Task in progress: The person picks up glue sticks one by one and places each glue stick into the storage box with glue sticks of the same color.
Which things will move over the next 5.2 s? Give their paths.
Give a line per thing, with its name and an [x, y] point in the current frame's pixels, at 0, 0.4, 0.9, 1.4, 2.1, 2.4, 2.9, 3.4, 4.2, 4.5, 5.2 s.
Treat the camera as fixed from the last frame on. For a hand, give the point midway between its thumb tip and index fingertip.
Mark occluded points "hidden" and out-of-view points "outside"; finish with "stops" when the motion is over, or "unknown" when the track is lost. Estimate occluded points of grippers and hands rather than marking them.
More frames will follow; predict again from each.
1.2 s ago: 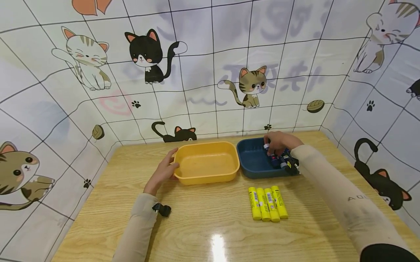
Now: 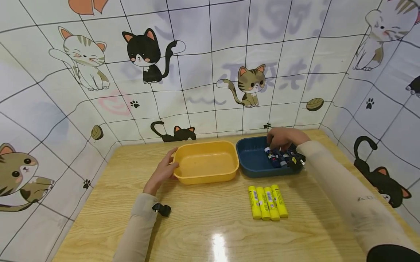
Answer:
right hand: [271, 146] [274, 139] [272, 148] [271, 169] [273, 183] [274, 189] [276, 195] [274, 196] [280, 195] stops

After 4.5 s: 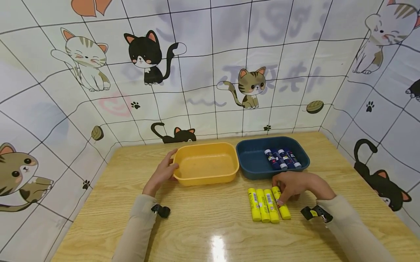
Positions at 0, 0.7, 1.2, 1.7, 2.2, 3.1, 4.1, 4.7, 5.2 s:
yellow glue stick: [282, 203] [281, 203] [281, 201] [280, 198] [279, 196] [277, 192] [275, 179] [271, 176] [262, 166]
right hand: [279, 198] [279, 199] [278, 198] [277, 196] [274, 194] [273, 190] [272, 173] [268, 169] [260, 160]

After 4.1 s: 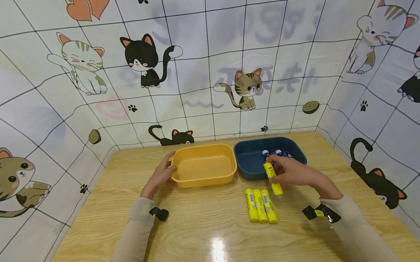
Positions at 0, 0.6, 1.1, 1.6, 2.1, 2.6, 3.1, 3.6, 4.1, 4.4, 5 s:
yellow glue stick: [273, 179] [269, 176] [259, 166] [249, 159] [241, 154] [230, 155] [225, 157] [222, 160] [222, 165] [223, 166] [225, 163]
right hand: [269, 174] [266, 170] [257, 161] [248, 153] [240, 148] [229, 149] [223, 151] [220, 154] [221, 160] [223, 160] [226, 152]

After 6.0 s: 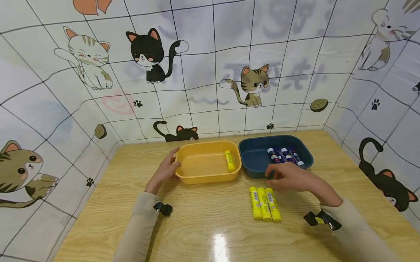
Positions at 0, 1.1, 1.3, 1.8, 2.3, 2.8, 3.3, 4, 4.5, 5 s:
yellow glue stick: [273, 205] [273, 205] [274, 204] [276, 205] [279, 205] [280, 205] [279, 201] [278, 194] [277, 189] [273, 186]
right hand: [268, 182] [269, 194] [270, 195] [274, 195] [275, 197] [278, 200] [277, 197] [275, 191] [273, 187] [271, 182]

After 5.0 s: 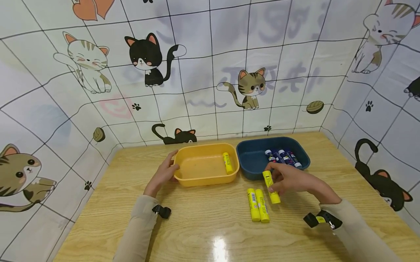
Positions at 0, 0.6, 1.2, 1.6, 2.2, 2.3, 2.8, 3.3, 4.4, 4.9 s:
yellow glue stick: [271, 187] [269, 182] [258, 169] [250, 162] [236, 155] [233, 155] [224, 151] [217, 153] [221, 165] [222, 166]
right hand: [268, 184] [266, 177] [257, 164] [249, 156] [234, 151] [231, 149] [223, 147] [216, 148] [219, 159] [222, 160]

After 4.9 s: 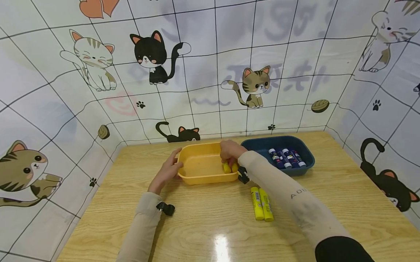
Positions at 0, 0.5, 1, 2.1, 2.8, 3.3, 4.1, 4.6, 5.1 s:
right hand: [226, 158] [226, 157] [227, 152] [263, 181] [266, 193] [265, 196] [270, 196] [269, 197] [272, 199]

